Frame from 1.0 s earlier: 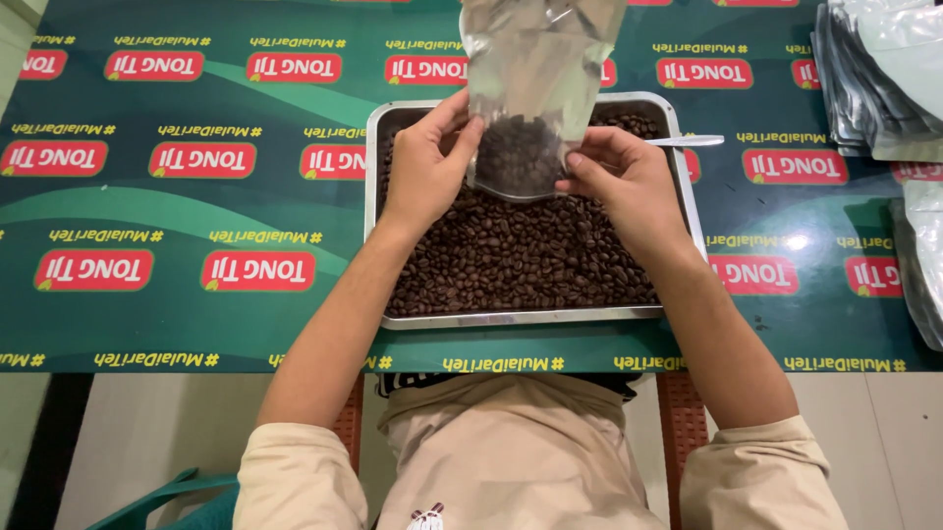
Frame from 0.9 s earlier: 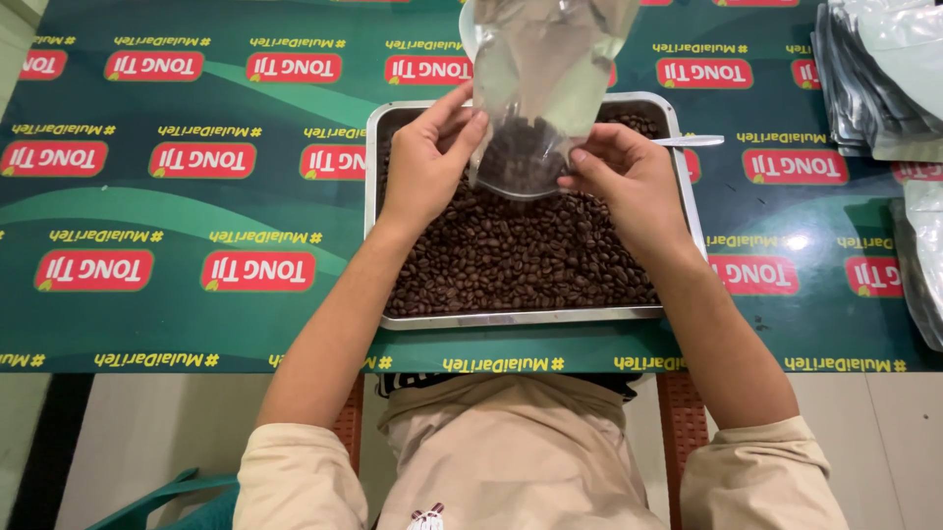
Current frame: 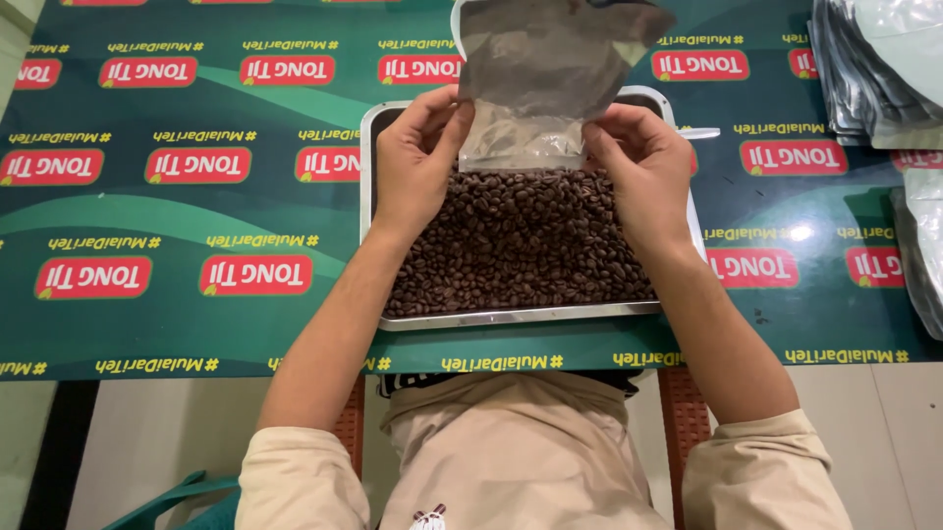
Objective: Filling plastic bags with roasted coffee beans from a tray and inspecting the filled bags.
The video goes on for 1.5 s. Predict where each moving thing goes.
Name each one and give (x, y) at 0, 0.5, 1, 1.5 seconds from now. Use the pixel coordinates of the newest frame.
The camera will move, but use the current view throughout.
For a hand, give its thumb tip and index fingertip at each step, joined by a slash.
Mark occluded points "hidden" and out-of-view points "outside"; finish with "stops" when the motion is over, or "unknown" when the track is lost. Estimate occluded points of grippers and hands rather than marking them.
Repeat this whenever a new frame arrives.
clear and silver plastic pouch: (542, 81) (586, 100) (564, 87) (527, 140)
left hand: (468, 111)/(474, 92) (503, 137)/(501, 112) (462, 108)/(438, 77) (443, 95)/(417, 58)
right hand: (587, 129)/(588, 120) (611, 112)/(604, 102) (631, 107)/(634, 88) (590, 125)/(588, 116)

